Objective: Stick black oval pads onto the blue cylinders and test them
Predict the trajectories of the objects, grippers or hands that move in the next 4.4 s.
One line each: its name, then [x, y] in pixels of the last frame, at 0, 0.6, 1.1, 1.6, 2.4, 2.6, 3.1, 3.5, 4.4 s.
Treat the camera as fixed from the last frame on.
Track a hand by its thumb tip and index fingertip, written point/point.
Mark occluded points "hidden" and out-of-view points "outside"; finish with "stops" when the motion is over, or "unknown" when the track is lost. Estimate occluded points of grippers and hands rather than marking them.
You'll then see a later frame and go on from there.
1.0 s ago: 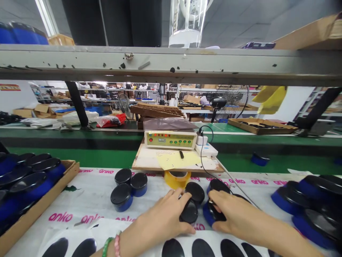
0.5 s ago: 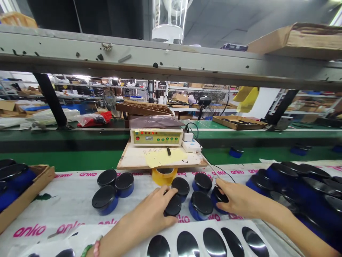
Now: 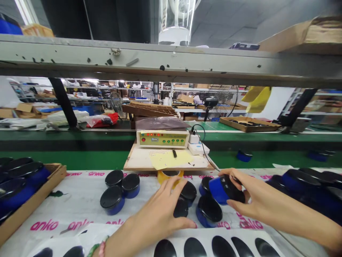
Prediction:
blue cylinder with black top: [203, 193] [167, 180] [133, 202] [129, 204] stops
blue cylinder with black top: [180, 208] [180, 208] [180, 208] [180, 208] [196, 212] stops
blue cylinder with black top: [206, 186] [206, 186] [206, 186] [206, 186] [215, 185] [218, 186] stops
blue cylinder with black top: [244, 155] [244, 155] [244, 155] [244, 155] [244, 155] [239, 152] [227, 146] [205, 178] [208, 178]
black test probe with cable: hidden [177, 166] [137, 185] [180, 162] [214, 182] [238, 152] [234, 140] [233, 171] [224, 187]
left hand: [196, 231]/[188, 182] [174, 194]/[169, 171] [124, 171]/[121, 174] [120, 168]/[116, 173] [201, 223]/[191, 185] [207, 210]/[195, 176] [210, 171]/[205, 165] [203, 162]/[207, 164] [226, 189]/[205, 164]

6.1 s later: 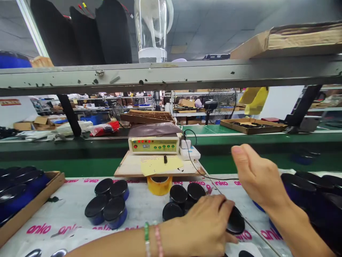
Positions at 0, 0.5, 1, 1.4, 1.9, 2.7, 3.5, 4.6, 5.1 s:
blue cylinder with black top: [173, 213] [173, 213] [173, 221] [168, 212] [184, 211] [134, 194] [132, 196] stops
blue cylinder with black top: [196, 193] [193, 192] [200, 196] [200, 196] [200, 196] [200, 196] [200, 196] [194, 188] [175, 190]
blue cylinder with black top: [178, 195] [181, 197] [176, 193] [176, 193] [176, 193] [176, 193] [181, 188] hidden hidden
blue cylinder with black top: [234, 220] [227, 230] [227, 230] [227, 230] [227, 230] [227, 230] [222, 223] [220, 226] [220, 226]
black test probe with cable: hidden hidden hidden hidden [191, 200] [254, 156] [218, 209] [202, 180] [182, 180]
left hand: [237, 247]/[233, 203] [182, 208]/[184, 189] [184, 222]/[175, 196] [176, 234]/[169, 198] [201, 240]/[186, 180] [148, 213]/[149, 186] [190, 199]/[189, 184] [203, 209]/[197, 171] [170, 184]/[173, 159]
right hand: [234, 148]/[239, 161] [193, 195]/[193, 192] [197, 200]/[193, 196] [196, 225]/[190, 219] [183, 202]/[186, 206] [232, 156]/[247, 163] [220, 220]/[216, 213] [190, 184]/[190, 181] [169, 184]/[175, 185]

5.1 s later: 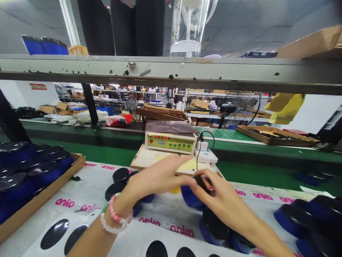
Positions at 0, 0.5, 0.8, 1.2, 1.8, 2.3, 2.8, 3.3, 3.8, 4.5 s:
blue cylinder with black top: [197, 191] [150, 204] stops
blue cylinder with black top: hidden [200, 199] [200, 199] [220, 204] hidden hidden hidden hidden hidden [198, 198]
blue cylinder with black top: [242, 241] [242, 241] [242, 241] [242, 241] [242, 241] hidden hidden hidden hidden [247, 233]
blue cylinder with black top: hidden [289, 218] [289, 218] [292, 219] [215, 204] [201, 194] [203, 195] [208, 195] [204, 190] [218, 202]
black test probe with cable: [207, 183] [189, 179] [302, 189] [284, 191] [251, 194] [222, 200] [224, 207] hidden hidden [252, 209]
left hand: [197, 184]/[198, 160] [172, 163]/[174, 155] [208, 198]/[200, 178] [223, 198]/[222, 191] [220, 190]/[223, 189] [206, 182]/[207, 181] [216, 195]/[205, 180] [211, 210]/[232, 216] [197, 198]/[217, 205] [202, 212]/[206, 184]
right hand: [192, 184]/[197, 186] [178, 182]/[189, 186] [279, 183]/[304, 197] [282, 211]/[289, 207] [231, 196]/[231, 194] [227, 208]/[226, 220] [230, 213]/[233, 230] [221, 204]/[219, 211] [217, 204]/[215, 209] [249, 219]/[258, 220]

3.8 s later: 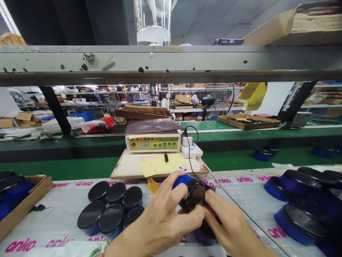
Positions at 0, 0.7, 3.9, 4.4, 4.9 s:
blue cylinder with black top: hidden [232, 226] [242, 222] stops
blue cylinder with black top: [189, 193] [206, 198] hidden hidden hidden
blue cylinder with black top: hidden hidden [273, 211] [189, 207] [188, 210]
black test probe with cable: hidden [237, 199] hidden [207, 207] hidden
left hand: [182, 204]/[203, 209] [192, 213]/[193, 182] [301, 215]/[271, 187] [184, 184]/[189, 180] [209, 236]/[199, 191]
right hand: [204, 205]/[202, 211] [236, 211]/[244, 210] unknown

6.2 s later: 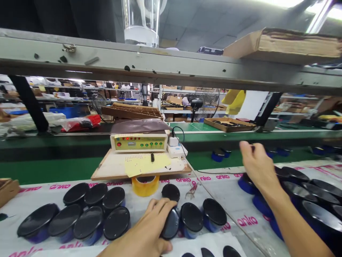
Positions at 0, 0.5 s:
blue cylinder with black top: [169, 223] [175, 217]
blue cylinder with black top: [217, 155] [206, 148]
black test probe with cable: [252, 148] [212, 143]
left hand: [163, 250]/[178, 206] [170, 207]/[179, 194]
right hand: [240, 142]/[241, 150] [202, 141]/[208, 143]

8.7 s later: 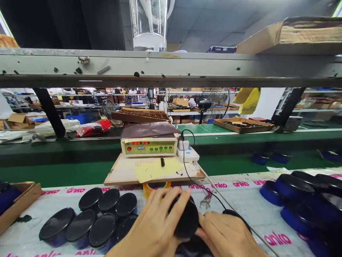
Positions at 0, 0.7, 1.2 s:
blue cylinder with black top: [221, 236] [221, 236] [213, 231]
blue cylinder with black top: [194, 235] [194, 235] [186, 236]
blue cylinder with black top: [184, 216] [211, 201] [210, 200]
left hand: [179, 223]/[187, 188] [219, 205]/[214, 190] outside/[186, 220]

